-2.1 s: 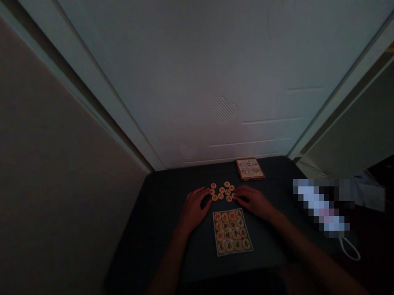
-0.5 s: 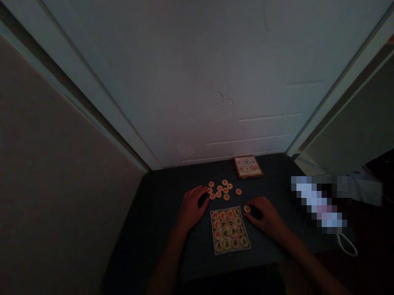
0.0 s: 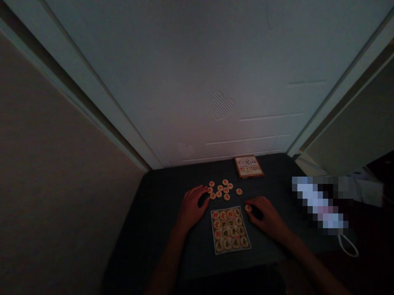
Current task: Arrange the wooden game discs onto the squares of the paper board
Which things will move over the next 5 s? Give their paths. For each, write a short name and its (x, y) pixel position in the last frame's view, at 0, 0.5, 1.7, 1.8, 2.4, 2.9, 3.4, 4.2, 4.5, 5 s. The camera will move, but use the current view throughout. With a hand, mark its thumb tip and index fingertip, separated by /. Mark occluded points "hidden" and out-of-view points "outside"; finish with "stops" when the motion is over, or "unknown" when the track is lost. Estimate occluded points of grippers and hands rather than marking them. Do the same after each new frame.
round wooden disc with red character: (248, 208) (240, 212) stops
left hand: (208, 199)/(210, 190) (208, 199)/(210, 190) (208, 199)/(210, 190) (208, 199)/(210, 191) (208, 199)/(210, 191) (208, 199)/(210, 191) (208, 199)/(210, 190) (209, 199)/(210, 191) (212, 199)/(214, 193) (220, 199)/(221, 195)
right hand: (251, 214)/(246, 204) (243, 218)/(237, 209) (240, 218)/(235, 213) (240, 218)/(236, 214) (240, 217)/(235, 213) (239, 217)/(235, 212) (240, 218)/(235, 212) (253, 214)/(249, 209) stops

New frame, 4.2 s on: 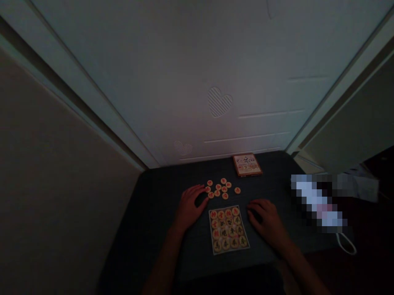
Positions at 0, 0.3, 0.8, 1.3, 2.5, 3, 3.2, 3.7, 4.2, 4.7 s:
round wooden disc with red character: (217, 193) (217, 193) (218, 193) (214, 192) (209, 199) (208, 196) (207, 196) (208, 204) (213, 230) (216, 246)
left hand: (207, 198)/(208, 190) (210, 198)/(212, 192) (218, 198)/(219, 194) (213, 196)/(215, 191) (208, 199)/(209, 196) (209, 200)/(210, 194) (209, 202)/(209, 194) (209, 209)/(209, 198) (215, 237)/(214, 227) (217, 255)/(220, 241)

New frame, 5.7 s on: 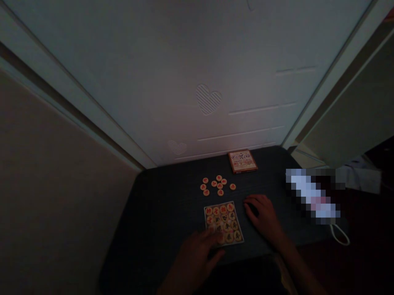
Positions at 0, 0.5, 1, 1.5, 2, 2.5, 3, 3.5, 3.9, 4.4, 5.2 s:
round wooden disc with red character: (233, 187) (233, 187) (233, 187) (233, 187) (233, 187) (230, 184) (228, 183) (225, 183) (225, 184) (224, 183) hidden
left hand: (221, 256)/(225, 238) (211, 261)/(220, 242) (202, 252)/(212, 235) (199, 191)/(201, 186) (203, 197)/(204, 187) (204, 195)/(205, 189) (207, 187)/(211, 178) (210, 183)/(212, 180) (209, 187)/(212, 180) (211, 185)/(211, 184) (207, 191)/(213, 182)
right hand: (248, 207)/(244, 203) (247, 207)/(244, 203) (248, 207)/(244, 203) (248, 206)/(244, 203) (243, 199)/(239, 192) (232, 188)/(227, 182) (226, 188)/(221, 179) (223, 186)/(219, 179) (226, 186)/(221, 181) (226, 187)/(222, 182) (220, 187)/(215, 186)

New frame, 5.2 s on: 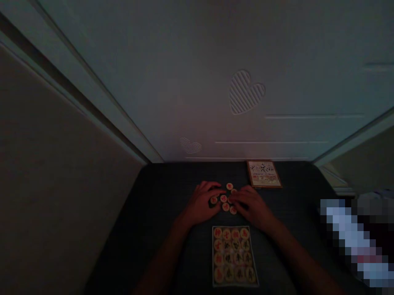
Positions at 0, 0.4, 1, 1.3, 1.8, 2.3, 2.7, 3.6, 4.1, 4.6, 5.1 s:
round wooden disc with red character: hidden hidden hidden hidden (240, 198) (238, 199) (238, 198) (244, 200) (261, 244) (248, 249) (245, 248)
left hand: (218, 204)/(227, 195) (221, 204)/(225, 197) (221, 203)/(225, 196) (221, 203)/(225, 194) (214, 204)/(214, 198) (214, 203)/(215, 196) (216, 200)/(215, 197) (215, 191)/(216, 192) stops
right hand: (235, 204)/(229, 202) (233, 205)/(229, 201) (235, 204)/(229, 200) (234, 204)/(231, 198) (243, 202)/(239, 196) (244, 204)/(238, 196) (242, 205)/(237, 196) (246, 206)/(244, 199) (263, 251)/(263, 243) (250, 259)/(250, 250) (249, 259)/(245, 250)

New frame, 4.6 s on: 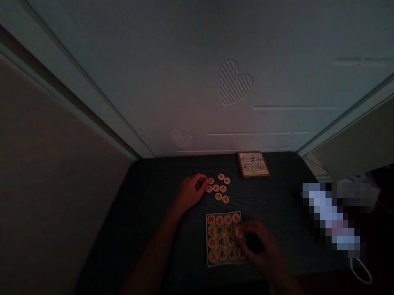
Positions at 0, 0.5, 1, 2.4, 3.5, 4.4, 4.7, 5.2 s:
left hand: (209, 182)/(208, 181) (210, 183)/(208, 182) (210, 183)/(209, 183) (210, 183)/(209, 184) (222, 224)/(227, 214) (221, 208)/(222, 203) (210, 197)/(214, 191) (211, 193)/(212, 191)
right hand: (241, 241)/(241, 233) (240, 240)/(237, 233) (240, 239)/(235, 231) (239, 234)/(237, 228) (247, 227)/(243, 222) stops

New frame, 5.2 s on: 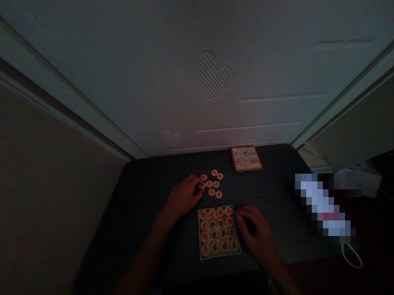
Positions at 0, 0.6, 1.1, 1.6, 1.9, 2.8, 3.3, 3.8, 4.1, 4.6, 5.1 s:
round wooden disc with red character: (202, 185) (209, 225) (218, 248) (217, 249) hidden hidden (215, 249) stops
left hand: (203, 190)/(204, 188) (209, 232)/(210, 225) (216, 259)/(219, 250) (216, 258)/(219, 251) (219, 263)/(223, 255) (214, 258)/(218, 256) (204, 201)/(209, 197) (212, 193)/(214, 190) (212, 193)/(212, 191) (208, 198)/(210, 190) (208, 198)/(210, 193)

